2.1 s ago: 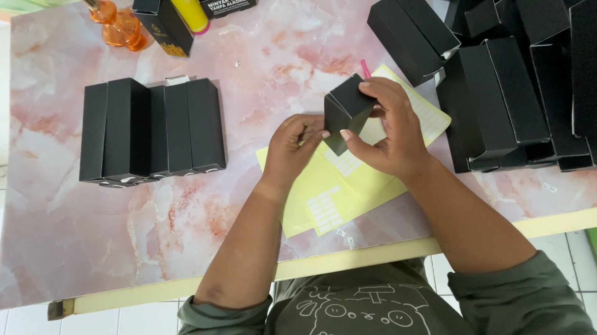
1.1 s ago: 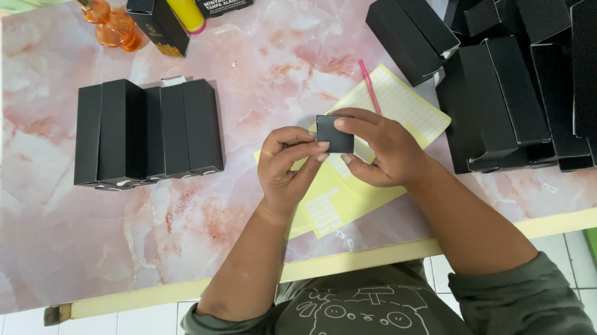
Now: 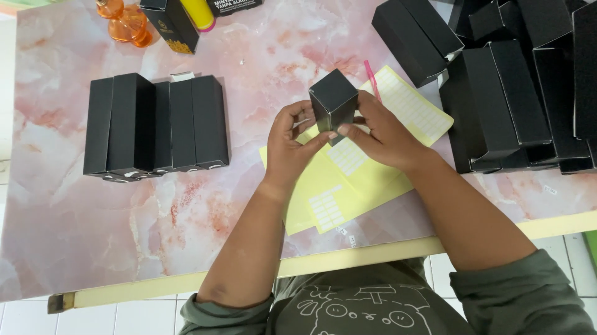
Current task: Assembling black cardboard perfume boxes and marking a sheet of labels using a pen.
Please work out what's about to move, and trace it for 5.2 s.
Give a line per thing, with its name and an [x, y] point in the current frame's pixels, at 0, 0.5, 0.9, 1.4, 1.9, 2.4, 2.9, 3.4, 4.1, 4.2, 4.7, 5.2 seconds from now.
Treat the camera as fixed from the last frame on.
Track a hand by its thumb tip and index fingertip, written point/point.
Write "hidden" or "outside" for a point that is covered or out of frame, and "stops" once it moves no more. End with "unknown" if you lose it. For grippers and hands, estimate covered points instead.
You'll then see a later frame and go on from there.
long black cardboard perfume box: [333, 104] [349, 105] [351, 109] [352, 109] [351, 115] [350, 121] [347, 130] [322, 115] [315, 118] [308, 113] [320, 107] [304, 109]
left hand: [337, 135]/[312, 102] [333, 129]/[327, 123] [340, 142]/[330, 112] [335, 140]/[325, 104] [343, 155]/[327, 130] [341, 153]/[334, 116] [348, 153]/[335, 119] [322, 132]/[290, 106] [257, 109]/[262, 107] [244, 108]/[251, 105] [263, 105]/[257, 96] [273, 105]/[260, 79]
right hand: [344, 128]/[338, 92] [360, 118]/[361, 85] [384, 102]/[368, 80] [362, 116]/[372, 83] [347, 135]/[368, 89] [354, 132]/[362, 96] [359, 142]/[354, 106] [328, 160]/[336, 97] [344, 146]/[333, 107] [351, 145]/[335, 111] [363, 138]/[360, 95] [353, 147]/[343, 140]

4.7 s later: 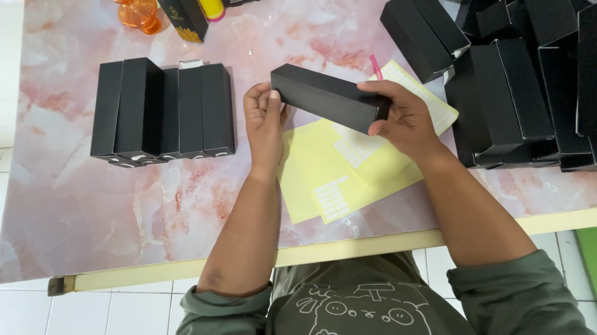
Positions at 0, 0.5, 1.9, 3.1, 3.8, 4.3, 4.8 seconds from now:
long black cardboard perfume box: [329, 98] [314, 98] [365, 87] [388, 105] [382, 105] [377, 116] [359, 112]
left hand: [273, 94]/[267, 85] [283, 94]/[270, 69] [355, 154]/[345, 92] [354, 157]/[363, 113] [352, 157]/[363, 113] [357, 149]/[351, 113] [348, 140]/[338, 114]
right hand: [371, 129]/[369, 87] [362, 136]/[353, 130] [351, 147]/[384, 67] [414, 91]/[437, 56] [432, 81]/[415, 62] [390, 128]/[429, 66] [357, 138]/[355, 115]

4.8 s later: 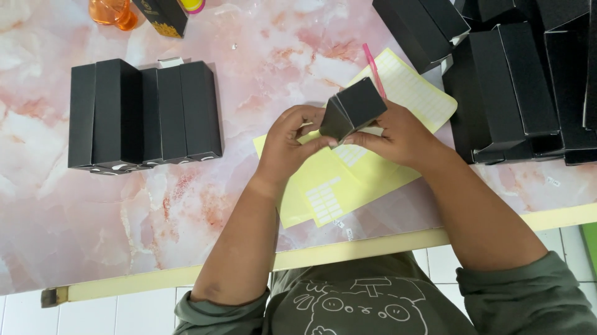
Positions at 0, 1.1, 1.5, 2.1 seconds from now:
long black cardboard perfume box: [351, 110] [338, 118] [335, 107] [344, 110]
left hand: [339, 140]/[328, 113] [295, 113]/[286, 114] [300, 114]/[297, 112] [308, 115]/[307, 112]
right hand: [348, 138]/[347, 113] [358, 107]/[359, 103] [376, 115]/[373, 86] [370, 105]/[376, 100]

